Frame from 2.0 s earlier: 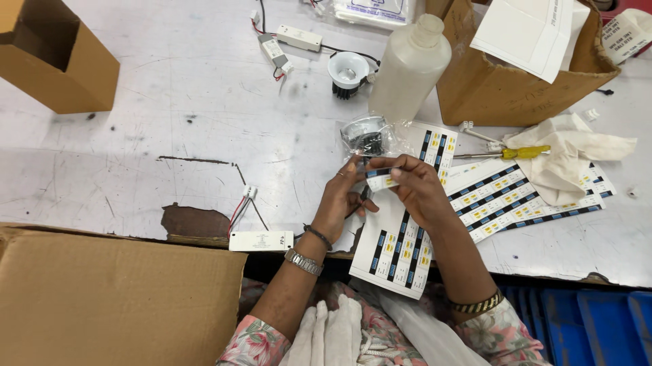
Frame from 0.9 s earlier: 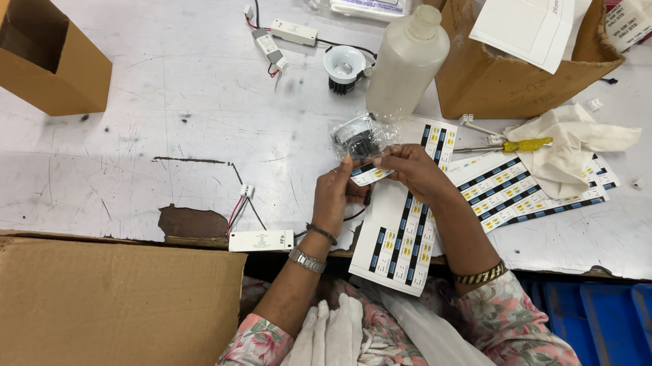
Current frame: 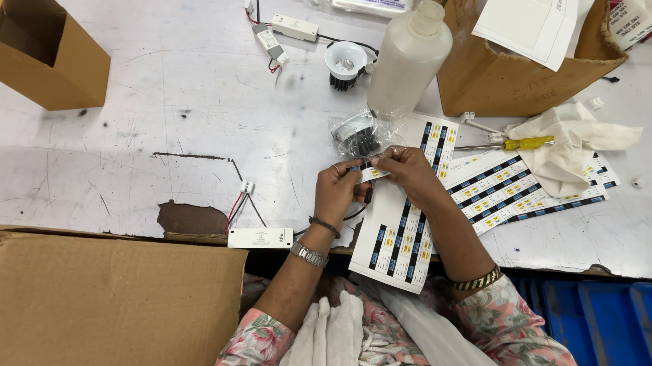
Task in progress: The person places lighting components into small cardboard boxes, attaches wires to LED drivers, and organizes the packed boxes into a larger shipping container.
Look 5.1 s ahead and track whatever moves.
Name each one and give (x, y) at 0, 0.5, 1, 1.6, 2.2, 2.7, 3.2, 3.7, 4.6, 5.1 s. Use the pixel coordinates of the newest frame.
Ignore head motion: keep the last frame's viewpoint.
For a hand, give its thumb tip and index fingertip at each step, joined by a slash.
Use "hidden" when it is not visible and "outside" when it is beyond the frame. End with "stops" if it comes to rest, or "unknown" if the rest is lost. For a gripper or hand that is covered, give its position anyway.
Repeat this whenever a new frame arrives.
small printed sticker label: (369, 172) (367, 170) (371, 167) (368, 167) (367, 168) (369, 170) (372, 174) (355, 164) hidden hidden
left hand: (359, 172)/(364, 164) (360, 172)/(355, 164) (369, 166)/(367, 175) (360, 165)/(363, 174) (366, 165)/(354, 179) (371, 170)/(362, 178) (369, 170)/(371, 180) (355, 172)/(357, 164) unknown
right hand: (375, 161)/(379, 164) (373, 167)/(379, 166) (373, 166)/(376, 165) (378, 160)/(373, 166) (377, 156)/(373, 148) (391, 155)/(391, 151) (379, 172)/(377, 159) (389, 171)/(398, 142) (362, 201)/(363, 173) (373, 203)/(372, 181)

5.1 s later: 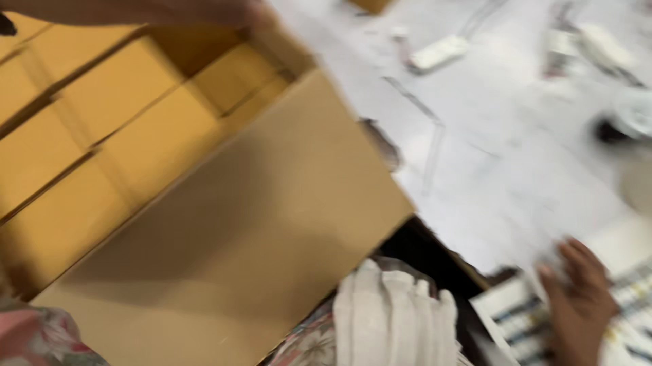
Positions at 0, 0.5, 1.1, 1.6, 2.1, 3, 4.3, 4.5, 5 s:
small brown cardboard box: (117, 89) (117, 89) (114, 88) hidden hidden (526, 213) (506, 219) (500, 212) (511, 218)
right hand: (543, 270)/(562, 251) (485, 226)/(501, 195) (391, 262)/(390, 219) (431, 270)/(430, 235) (433, 263)/(434, 234) (531, 252)/(548, 236) (531, 267)/(519, 249) (533, 272)/(529, 252) (537, 267)/(576, 216)

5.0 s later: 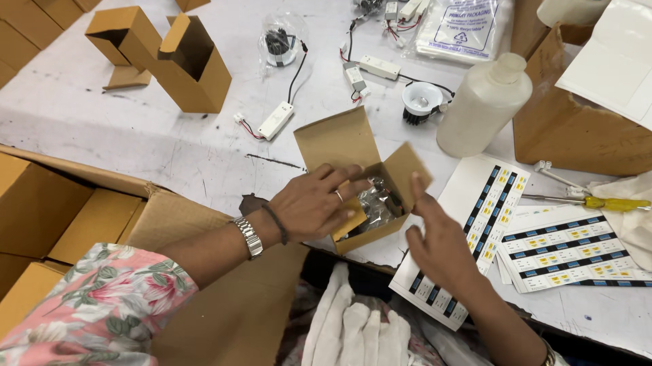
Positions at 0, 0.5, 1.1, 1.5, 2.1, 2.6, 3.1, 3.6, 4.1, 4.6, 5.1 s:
small brown cardboard box: (365, 203) (350, 203) (345, 191) (318, 170) (142, 72) (146, 95) stops
bagged downlight with cable and white driver: (374, 206) (329, 212) (317, 207) (409, 70) (385, 149) (395, 142) (373, 170) (371, 170) (384, 181) (383, 176) (384, 174)
left hand: (354, 212)/(362, 182) (316, 196)/(313, 184) (294, 182)/(312, 170) (270, 162)/(277, 158) (194, 37)/(158, 1) (400, 165)/(389, 134) (374, 181)/(364, 160) (371, 181)/(364, 156) (391, 199)/(400, 169) (394, 180)/(394, 164) (391, 180)/(394, 163)
right hand: (412, 228)/(411, 177) (361, 214)/(352, 189) (355, 199)/(331, 189) (432, 74)/(436, 64) (426, 131)/(425, 119) (397, 139)/(387, 125) (374, 168)/(363, 152) (383, 187)/(393, 178) (389, 178)/(390, 175) (393, 176)/(392, 177) (395, 171)/(396, 168)

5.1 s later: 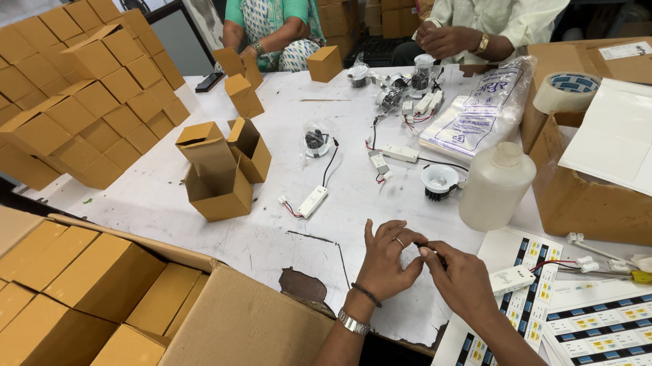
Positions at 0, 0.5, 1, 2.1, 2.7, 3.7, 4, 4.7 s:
bagged downlight with cable and white driver: (410, 256) (409, 257) (403, 263) (384, 256) (372, 248) (374, 257) (376, 252) (376, 249)
left hand: (421, 260)/(422, 244) (422, 260)/(422, 242) (409, 261)/(408, 241) (397, 271)/(390, 241) (368, 261)/(386, 252) (378, 264)/(381, 244) stops
right hand: (424, 251)/(425, 248) (419, 252)/(425, 247) (420, 262)/(427, 265) (400, 246)/(400, 237) (400, 262)/(400, 268) (416, 268)/(413, 277) (420, 274)/(411, 278) (429, 290)/(422, 289)

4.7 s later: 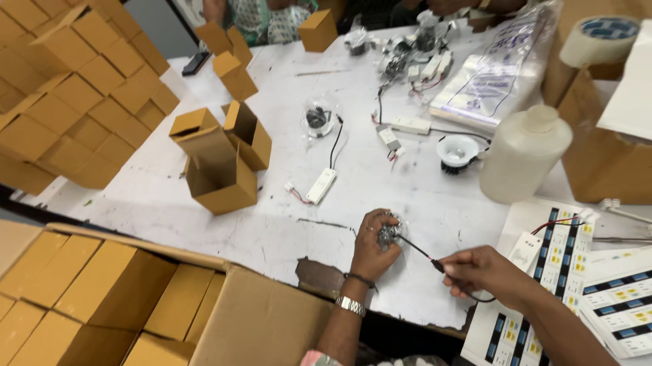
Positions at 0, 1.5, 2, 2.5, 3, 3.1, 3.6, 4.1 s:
bagged downlight with cable and white driver: (389, 234) (391, 236) (396, 240) (398, 238) (400, 238) (400, 238) (397, 236) (405, 245)
left hand: (393, 244)/(392, 224) (397, 248)/(394, 223) (403, 249)/(398, 226) (413, 248)/(400, 225) (410, 248)/(398, 225) (410, 248)/(399, 225) (418, 260)/(409, 235) (412, 260)/(405, 230)
right hand: (447, 271)/(439, 270) (481, 259)/(464, 248) (415, 248)/(417, 242) (412, 233)/(422, 244) (416, 238)/(421, 248) (416, 241)/(419, 245) (426, 254)/(428, 260) (424, 272)/(426, 273)

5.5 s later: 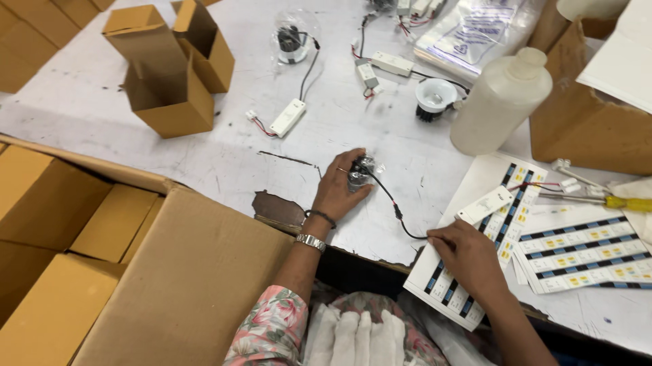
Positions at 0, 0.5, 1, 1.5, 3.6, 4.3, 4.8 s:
left hand: (371, 188)/(362, 150) (369, 188)/(354, 152) (389, 192)/(372, 154) (411, 234)/(414, 196) (392, 226)/(399, 221) (392, 227)/(401, 225) (392, 229)/(401, 229)
right hand: (432, 239)/(430, 232) (401, 224)/(388, 228) (444, 293)/(439, 289) unknown

